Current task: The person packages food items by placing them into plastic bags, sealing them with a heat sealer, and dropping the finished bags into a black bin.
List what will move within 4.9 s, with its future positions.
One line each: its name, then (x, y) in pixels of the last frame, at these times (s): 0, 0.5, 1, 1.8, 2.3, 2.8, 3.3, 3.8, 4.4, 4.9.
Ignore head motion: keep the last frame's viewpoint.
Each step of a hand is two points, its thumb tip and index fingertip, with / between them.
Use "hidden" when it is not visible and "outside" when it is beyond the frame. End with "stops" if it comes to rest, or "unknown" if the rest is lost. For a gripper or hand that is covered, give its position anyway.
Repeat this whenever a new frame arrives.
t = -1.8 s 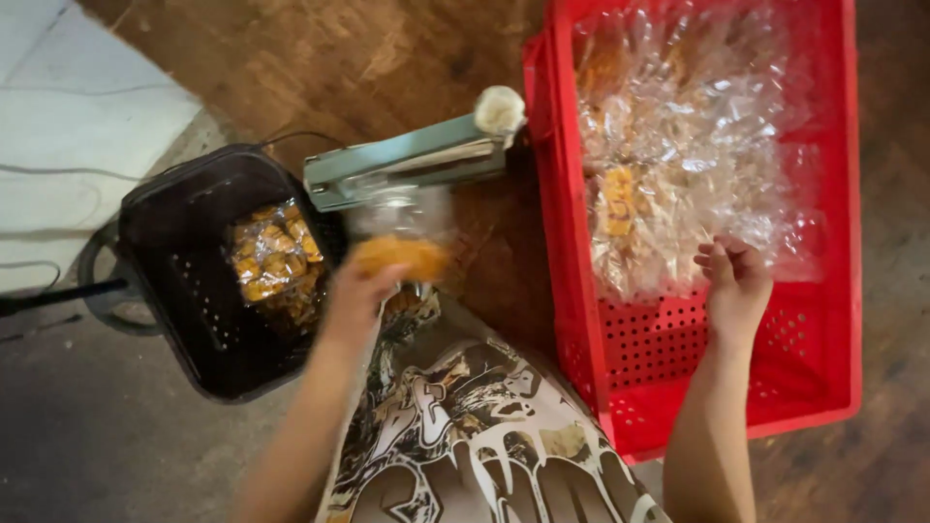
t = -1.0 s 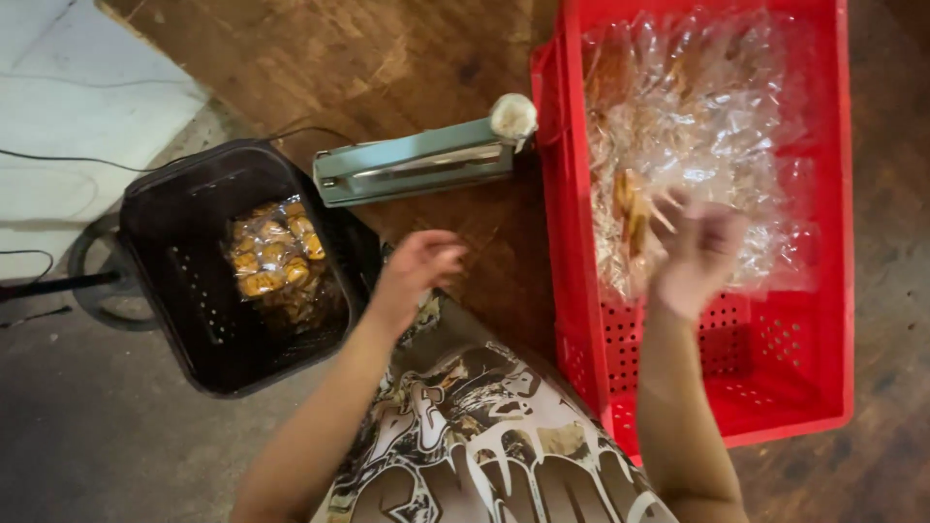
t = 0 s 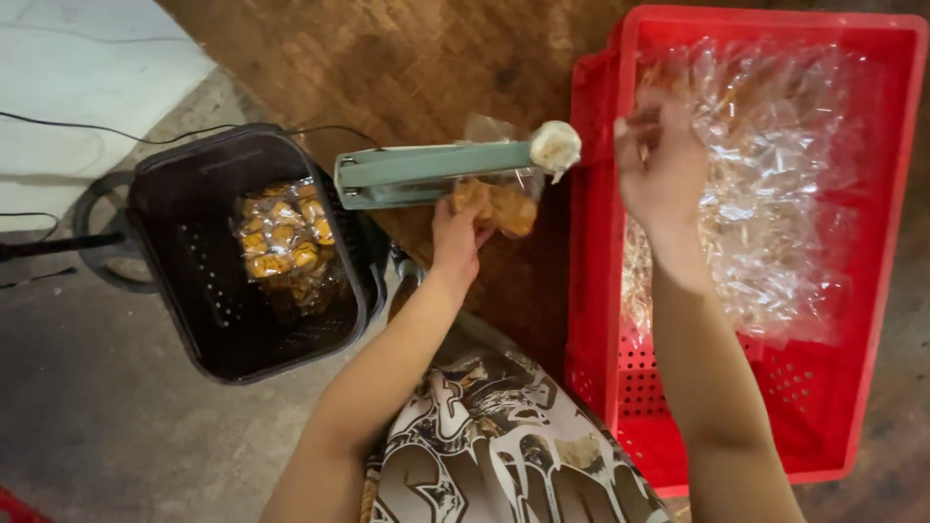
clear bag of orange biscuits: (494, 192) (459, 190) (458, 190) (462, 194) (480, 246) (275, 245) stops
clear bag of orange biscuits: hidden hidden hidden hidden hidden hidden (648, 310) (581, 270) (539, 260) (550, 268)
left hand: (481, 196)/(468, 189) (437, 198)/(434, 196) (443, 193)/(440, 194) (458, 197)/(439, 199) (486, 262)/(472, 240) (350, 259)/(341, 253) (497, 301)/(505, 250) (544, 288)/(558, 273) (516, 263)/(532, 240) (540, 263)/(539, 251)
right hand: (628, 128)/(640, 97) (510, 105)/(514, 73) (517, 107)/(518, 76) (544, 109)/(549, 82) (700, 310)/(704, 288) (624, 317)/(648, 282) (668, 310)/(677, 305) (641, 332)/(646, 328) (585, 305)/(585, 298) (583, 265)/(595, 204)

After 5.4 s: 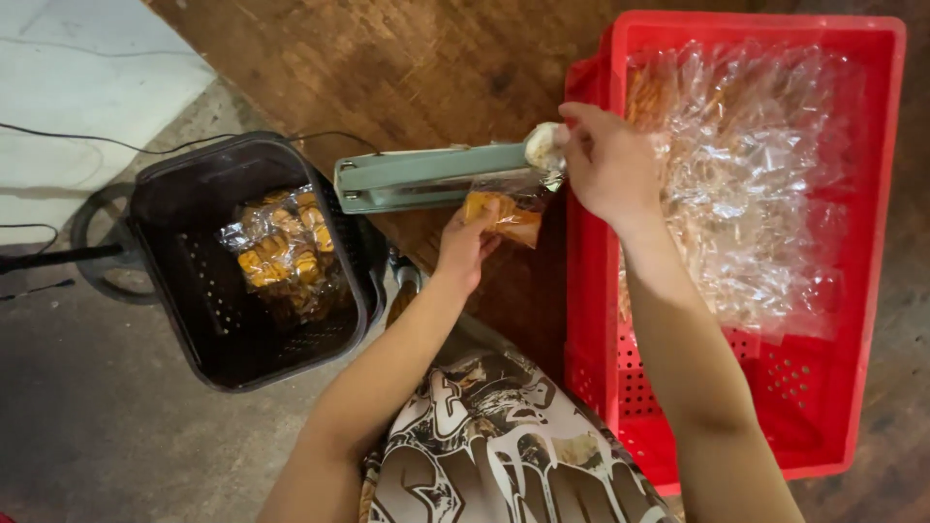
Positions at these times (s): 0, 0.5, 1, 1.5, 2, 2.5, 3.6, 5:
clear bag of orange biscuits: (507, 208) (470, 194) (472, 197) (465, 199) (509, 210) (385, 242) (273, 245) (273, 245)
clear bag of orange biscuits: hidden hidden hidden hidden hidden hidden (669, 300) (558, 258)
left hand: (492, 206)/(490, 200) (448, 198)/(449, 196) (454, 195)/(454, 193) (457, 199)/(447, 196) (513, 215)/(498, 198) (399, 258)/(388, 244) (491, 260)/(493, 245) (547, 264)/(542, 250)
right hand: (567, 134)/(569, 110) (511, 112)/(511, 85) (513, 113)/(515, 87) (506, 111)/(504, 89) (685, 134)/(679, 116) (701, 319)/(703, 304) (683, 301)/(695, 303) (635, 254)/(640, 214)

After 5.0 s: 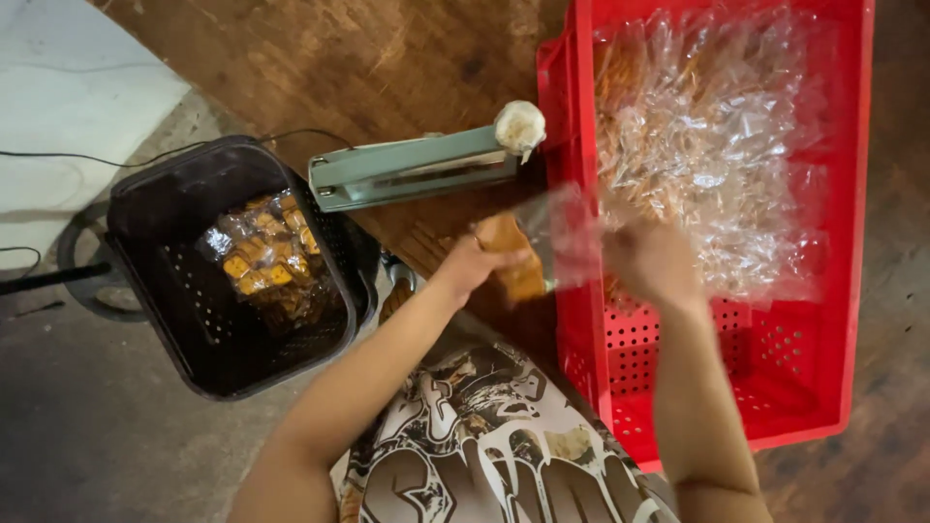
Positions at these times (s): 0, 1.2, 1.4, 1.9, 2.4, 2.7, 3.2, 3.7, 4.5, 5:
clear bag of orange biscuits: (529, 250) (444, 188) (441, 191) (442, 186) (508, 212) (491, 248) (262, 262) stops
clear bag of orange biscuits: hidden hidden hidden hidden (634, 266) (634, 266) (634, 266) (635, 266) (532, 289) (528, 282)
left hand: (523, 256)/(519, 242) (442, 200)/(444, 200) (440, 200)/(443, 201) (440, 197)/(443, 197) (503, 220)/(504, 228) (490, 260)/(489, 246) (339, 264)/(338, 258) (418, 262)/(417, 244) (522, 293)/(529, 260) (518, 276)/(526, 262)
right hand: (607, 240)/(610, 198) (469, 95)/(483, 66) (465, 88)/(477, 58) (466, 89)/(477, 68) (671, 222)/(668, 203) (694, 274)/(694, 259) (662, 283)/(665, 263) (644, 287)/(648, 287) (598, 313)/(620, 317) (569, 256)/(565, 219)

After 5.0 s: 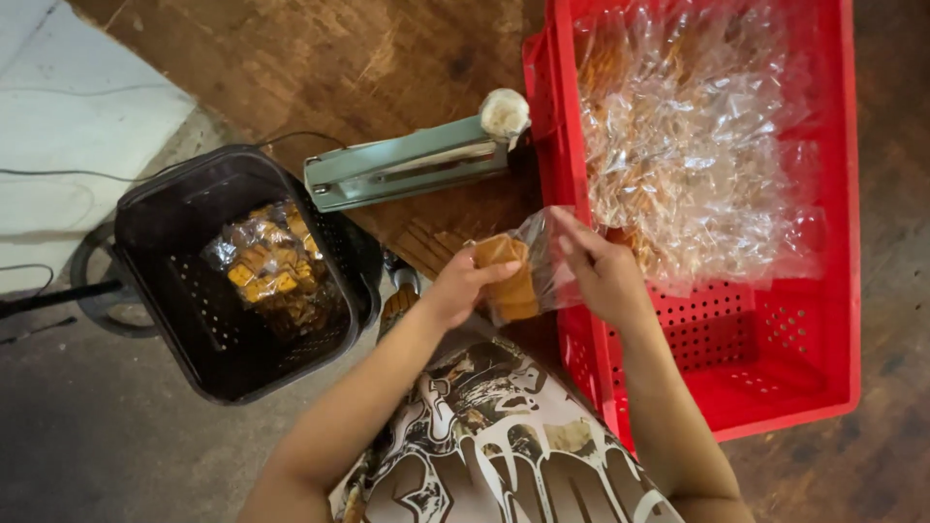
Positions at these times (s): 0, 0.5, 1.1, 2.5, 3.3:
clear bag of orange biscuits: (523, 272) (499, 201) (433, 173) (431, 180) (429, 238)
left hand: (513, 267)/(521, 253) (486, 203)/(475, 190) (421, 186)/(411, 183) (437, 187)/(412, 192) (430, 256)/(403, 231)
right hand: (563, 245)/(559, 208) (623, 158)/(630, 124) (473, 90)/(463, 71) (467, 111)/(467, 77) (660, 275)/(687, 254)

